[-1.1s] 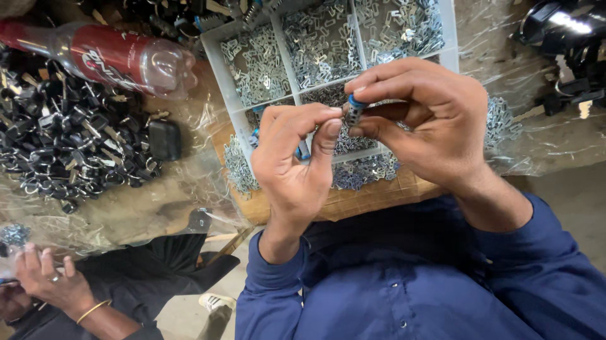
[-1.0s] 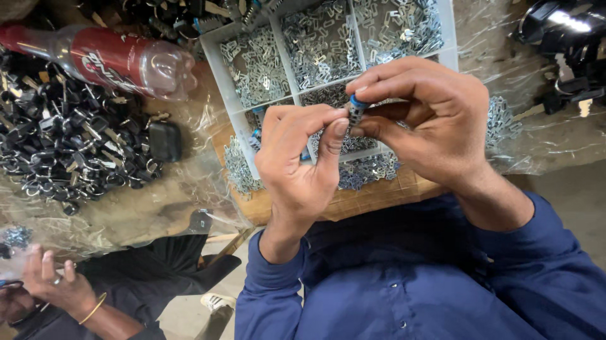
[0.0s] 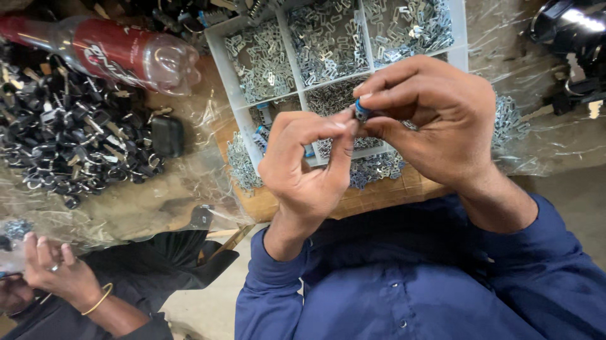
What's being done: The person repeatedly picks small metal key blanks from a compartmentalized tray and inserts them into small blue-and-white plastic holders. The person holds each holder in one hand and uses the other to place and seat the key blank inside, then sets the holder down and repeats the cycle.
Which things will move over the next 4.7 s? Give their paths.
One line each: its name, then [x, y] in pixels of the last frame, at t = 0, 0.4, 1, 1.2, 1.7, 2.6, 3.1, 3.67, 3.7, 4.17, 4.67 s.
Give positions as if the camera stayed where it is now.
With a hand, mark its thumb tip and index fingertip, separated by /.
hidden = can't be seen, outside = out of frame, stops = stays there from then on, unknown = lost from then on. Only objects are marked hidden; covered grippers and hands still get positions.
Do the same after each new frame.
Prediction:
small metal lock cylinder with blue cap: [361, 111] [363, 97] [365, 116] [367, 117] [359, 124] [361, 112] [360, 112] [362, 117] [360, 120] [508, 205] [571, 232]
left hand: [349, 121]/[335, 123] [351, 114]/[344, 110] [347, 122]/[333, 123] [350, 123]/[334, 125] [355, 128]/[338, 123] [351, 121]/[342, 120] [351, 119]/[342, 117] [356, 125]/[341, 124] [356, 128]/[341, 125] [455, 147]/[465, 125] [478, 154]/[533, 138]
right hand: [361, 117]/[367, 99] [362, 104]/[367, 77] [365, 124]/[375, 101] [365, 127]/[375, 104] [362, 130]/[363, 118] [359, 121]/[376, 109] [359, 120]/[374, 106] [356, 126]/[374, 114] [354, 127]/[372, 116] [497, 220]/[523, 194] [550, 250]/[587, 237]

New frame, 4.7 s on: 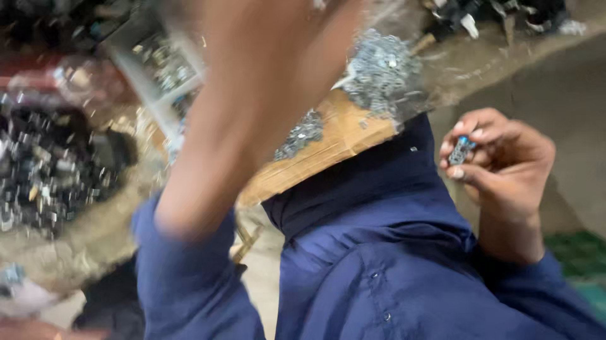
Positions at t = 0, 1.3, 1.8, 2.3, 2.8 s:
small metal lock cylinder with blue cap: [460, 151] [506, 156] [511, 141] [503, 147] [480, 159]
left hand: [265, 96]/[274, 66] [422, 159]/[426, 136] [395, 149]/[397, 136] [423, 191]/[425, 180] [404, 49]/[400, 48]
right hand: [451, 173]/[472, 151] [490, 165]/[524, 142] [495, 157]/[529, 134] [482, 166]/[518, 138] [466, 177]/[496, 152]

